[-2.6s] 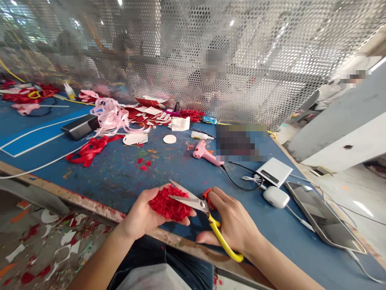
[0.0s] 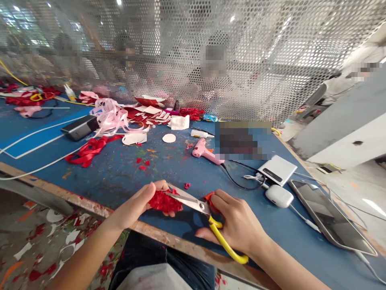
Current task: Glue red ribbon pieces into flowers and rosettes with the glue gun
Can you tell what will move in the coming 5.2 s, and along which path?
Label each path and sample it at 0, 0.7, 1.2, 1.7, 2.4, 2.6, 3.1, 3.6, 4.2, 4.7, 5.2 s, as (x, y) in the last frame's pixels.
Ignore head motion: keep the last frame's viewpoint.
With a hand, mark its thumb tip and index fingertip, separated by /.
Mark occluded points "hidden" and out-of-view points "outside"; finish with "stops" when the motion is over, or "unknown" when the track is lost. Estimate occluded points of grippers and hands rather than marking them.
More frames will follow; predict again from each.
red ribbon rosette: (165, 202) (158, 203) (157, 197) (155, 181) (168, 190) (172, 192) (168, 191) (170, 190) (159, 173) (170, 186) (165, 195)
scissors with yellow and red handles: (206, 209) (205, 211) (209, 208) (218, 190) (209, 206) (210, 208) (214, 203) (213, 205) (220, 183) (209, 197) (206, 207)
left hand: (155, 181)/(173, 198) (149, 173)/(163, 206) (151, 170)/(167, 196) (143, 162)/(165, 161) (158, 171)/(180, 183) (160, 172)/(183, 184) (159, 174)/(181, 186) (159, 173)/(178, 182) (144, 163)/(154, 153) (157, 173)/(165, 168) (152, 180)/(156, 182)
right hand: (195, 226)/(213, 215) (196, 230)/(213, 216) (200, 213)/(217, 214) (205, 196)/(222, 197) (206, 206)/(218, 201) (208, 204)/(221, 202) (217, 198)/(226, 197) (225, 197)/(230, 204) (207, 193)/(224, 188) (198, 206)/(217, 201) (194, 220)/(214, 213)

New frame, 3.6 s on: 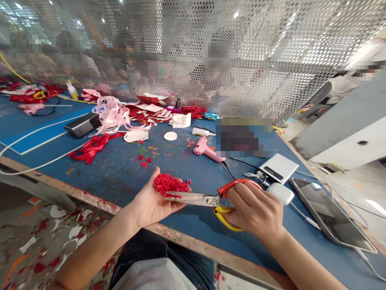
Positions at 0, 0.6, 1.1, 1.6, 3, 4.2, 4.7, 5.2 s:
red ribbon rosette: (171, 186) (161, 170) (172, 182) (166, 190) (166, 189) (161, 154) stops
scissors with yellow and red handles: (213, 201) (221, 179) (211, 193) (207, 203) (209, 198) (217, 183) (230, 172) (232, 172)
left hand: (160, 169)/(179, 178) (146, 160)/(156, 150) (159, 169)/(167, 165) (154, 176)/(158, 178) (157, 174)/(162, 174) (192, 173)/(191, 169) (185, 185)/(194, 173) (192, 204)/(207, 194)
right hand: (226, 194)/(231, 200) (209, 189)/(225, 185) (199, 201)/(218, 197) (195, 216)/(215, 209) (203, 200)/(220, 202) (226, 184)/(226, 185) (227, 173)/(242, 184) (227, 174)/(243, 184)

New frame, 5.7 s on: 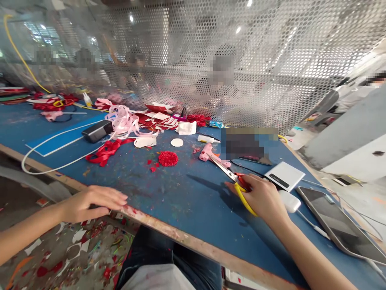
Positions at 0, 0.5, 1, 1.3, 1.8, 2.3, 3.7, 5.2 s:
red ribbon rosette: (168, 159) (168, 159) (168, 159) (172, 161) (201, 177) (189, 171) (178, 167) (174, 159)
scissors with yellow and red handles: (233, 178) (231, 178) (226, 183) (228, 182) (235, 170) (224, 170) (226, 177) (222, 184)
left hand: (106, 208)/(119, 210) (114, 214)/(129, 192) (165, 168)/(168, 146) (173, 170)/(182, 148) (198, 191)/(214, 158) (179, 151)/(199, 151) (166, 141)/(192, 156) (160, 135)/(185, 141)
right hand: (229, 181)/(243, 190) (223, 183)/(238, 189) (219, 187)/(230, 189) (218, 186)/(233, 190) (211, 176)/(218, 176) (201, 177)/(212, 178) (226, 182)/(235, 177) (232, 180)/(234, 179)

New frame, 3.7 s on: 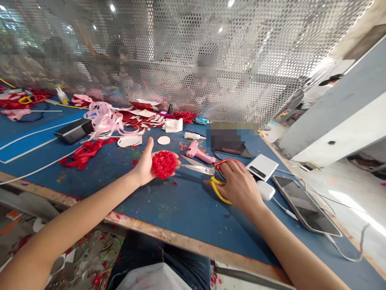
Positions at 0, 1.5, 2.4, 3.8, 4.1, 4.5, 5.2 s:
red ribbon rosette: (164, 164) (160, 157) (168, 172) (167, 161) (168, 161) (169, 159) (171, 159)
scissors with yellow and red handles: (211, 172) (207, 179) (207, 186) (209, 178) (208, 179) (213, 179) (198, 184)
left hand: (151, 139)/(178, 153) (144, 133)/(171, 137) (160, 141)/(185, 156) (160, 145)/(170, 145) (158, 144)/(174, 145) (156, 142)/(168, 144) (157, 144)/(164, 148)
right hand: (212, 176)/(220, 171) (216, 174)/(218, 173) (213, 182)/(220, 187) (209, 178)/(215, 175) (207, 179)/(215, 177) (207, 178)/(219, 185) (192, 184)/(206, 186)

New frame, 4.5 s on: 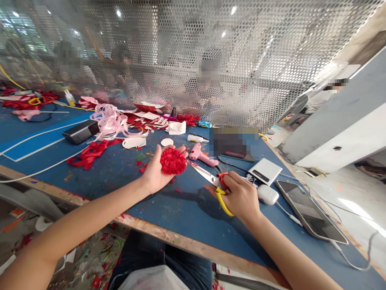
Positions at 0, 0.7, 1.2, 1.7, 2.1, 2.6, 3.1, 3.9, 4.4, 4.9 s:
red ribbon rosette: (173, 161) (175, 161) (171, 159) (175, 175) (171, 184) (171, 194) (172, 199) (172, 202) (175, 202) (173, 177)
scissors with yellow and red handles: (217, 182) (201, 186) (214, 175) (209, 182) (209, 188) (205, 194) (204, 192) (204, 195) (202, 196) (213, 189)
left hand: (160, 144)/(173, 147) (162, 146)/(169, 150) (159, 142)/(175, 140) (170, 149)/(191, 163) (171, 150)/(193, 178) (179, 157)/(197, 191) (181, 160)/(199, 195) (182, 159)/(198, 199) (182, 159)/(200, 195) (180, 149)/(189, 170)
right hand: (210, 181)/(222, 188) (195, 186)/(209, 189) (206, 178)/(218, 178) (211, 181)/(216, 179) (211, 185)/(217, 183) (211, 186)/(216, 191) (206, 187)/(209, 183) (204, 191)/(206, 187) (204, 191)/(208, 190) (220, 182)/(224, 188)

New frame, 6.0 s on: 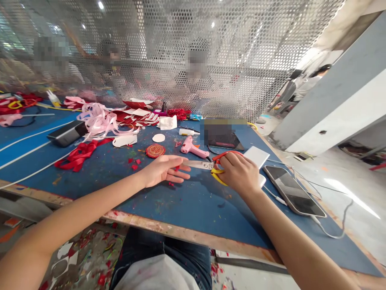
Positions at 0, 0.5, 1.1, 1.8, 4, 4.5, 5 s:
scissors with yellow and red handles: (211, 166) (208, 169) (238, 148) (247, 151) (201, 153) (208, 152) (205, 158)
left hand: (183, 156)/(187, 161) (176, 165)/(174, 167) (190, 200)/(191, 179) (278, 263)/(290, 271) unknown
right hand: (218, 160)/(221, 164) (216, 161)/(219, 166) (242, 152)/(247, 158) (255, 151)/(260, 157) (207, 153)/(210, 155) (200, 156)/(215, 164) (196, 160)/(209, 163)

